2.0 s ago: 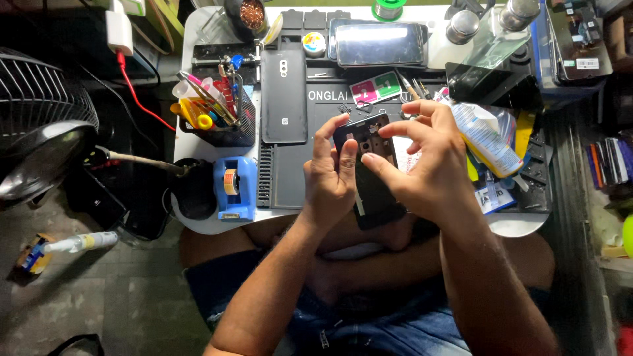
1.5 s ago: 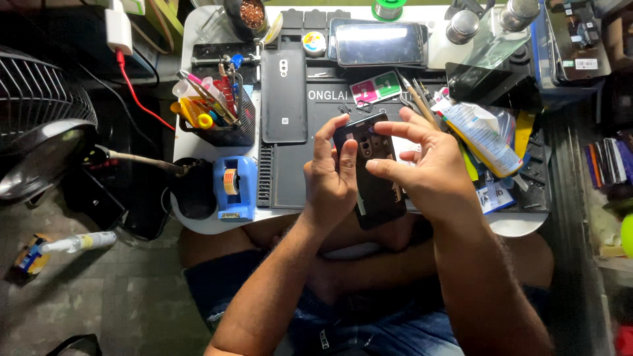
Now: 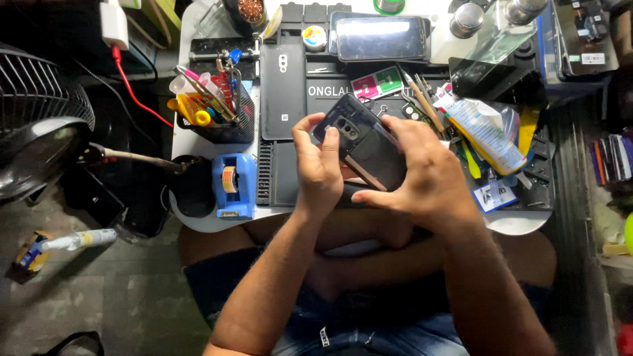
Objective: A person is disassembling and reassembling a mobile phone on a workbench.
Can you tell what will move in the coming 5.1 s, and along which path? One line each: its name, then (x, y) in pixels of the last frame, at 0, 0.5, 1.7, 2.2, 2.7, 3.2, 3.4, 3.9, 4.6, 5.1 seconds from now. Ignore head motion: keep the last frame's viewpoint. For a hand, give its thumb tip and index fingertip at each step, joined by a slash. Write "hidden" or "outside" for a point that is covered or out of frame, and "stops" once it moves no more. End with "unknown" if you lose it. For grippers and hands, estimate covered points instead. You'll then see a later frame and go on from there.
phone body with circuit board and battery: (362, 144) (374, 151) (376, 154) (372, 152) (373, 159) (372, 156) (370, 153) (360, 154) (358, 159) (377, 168)
black phone inner rear frame: (363, 143) (377, 149) (378, 151) (376, 149) (378, 148) (424, 107) (431, 117) (405, 143) (402, 150) (400, 175)
left hand: (334, 131)/(326, 118) (327, 129)/(361, 114) (334, 136)/(359, 118) (320, 129)/(359, 117) (305, 126)/(354, 117) (310, 128)/(352, 115) (317, 131)/(353, 114) (318, 132)/(354, 124) (320, 133)/(356, 126) (327, 137)/(344, 116)
right hand: (355, 203)/(385, 118) (382, 193)/(385, 120) (380, 188)/(381, 137) (378, 191)/(382, 130) (383, 186)/(388, 126) (444, 142)/(424, 106) (478, 109)/(415, 114) (442, 124)/(383, 138) (433, 132)/(383, 139) (437, 150)/(383, 160)

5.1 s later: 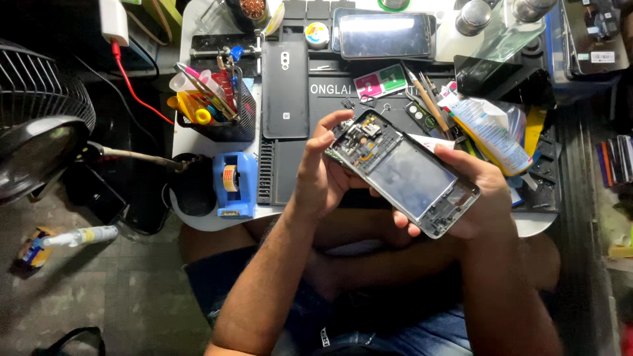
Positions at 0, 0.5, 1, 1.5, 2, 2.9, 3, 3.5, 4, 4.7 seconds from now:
phone body with circuit board and battery: (381, 166) (380, 161) (380, 157) (380, 153) (376, 150) stops
black phone inner rear frame: (404, 173) (403, 180) (396, 180) (378, 183) stops
left hand: (330, 134)/(347, 112) (353, 148)/(354, 126) (341, 138)/(351, 123) (307, 137)/(356, 125) (304, 133)/(353, 127) stops
right hand: (442, 147)/(387, 158) (430, 154)/(384, 164) (429, 158)/(398, 154) (398, 167)/(376, 150) (386, 152)/(379, 158) (378, 158)/(376, 160) (377, 158)/(376, 159) (377, 157)/(376, 158) (381, 155)/(378, 156) (376, 160)/(374, 160)

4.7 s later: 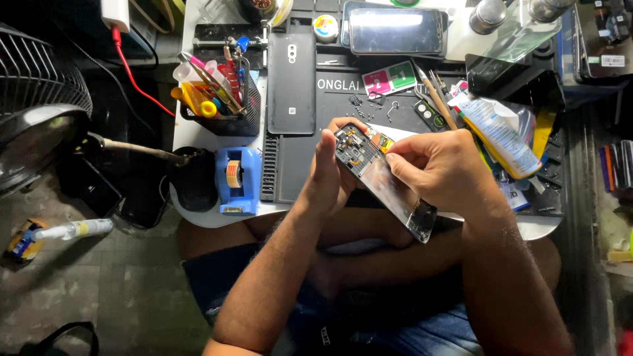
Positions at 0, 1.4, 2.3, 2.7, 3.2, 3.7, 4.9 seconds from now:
black phone inner rear frame: (385, 183) (385, 181) (422, 121) (386, 145) (386, 148) (387, 147) (393, 155)
left hand: (319, 131)/(362, 127) (308, 128)/(361, 120) (317, 118)/(358, 98) (311, 122)/(358, 105) (325, 122)/(359, 102) (336, 130)/(357, 102) (348, 140)/(360, 107)
right hand: (388, 160)/(385, 159) (410, 199)/(384, 175) (468, 147)/(431, 122) (398, 177)/(404, 128) (392, 187)/(401, 135) (393, 188)/(401, 134) (393, 196)/(404, 145)

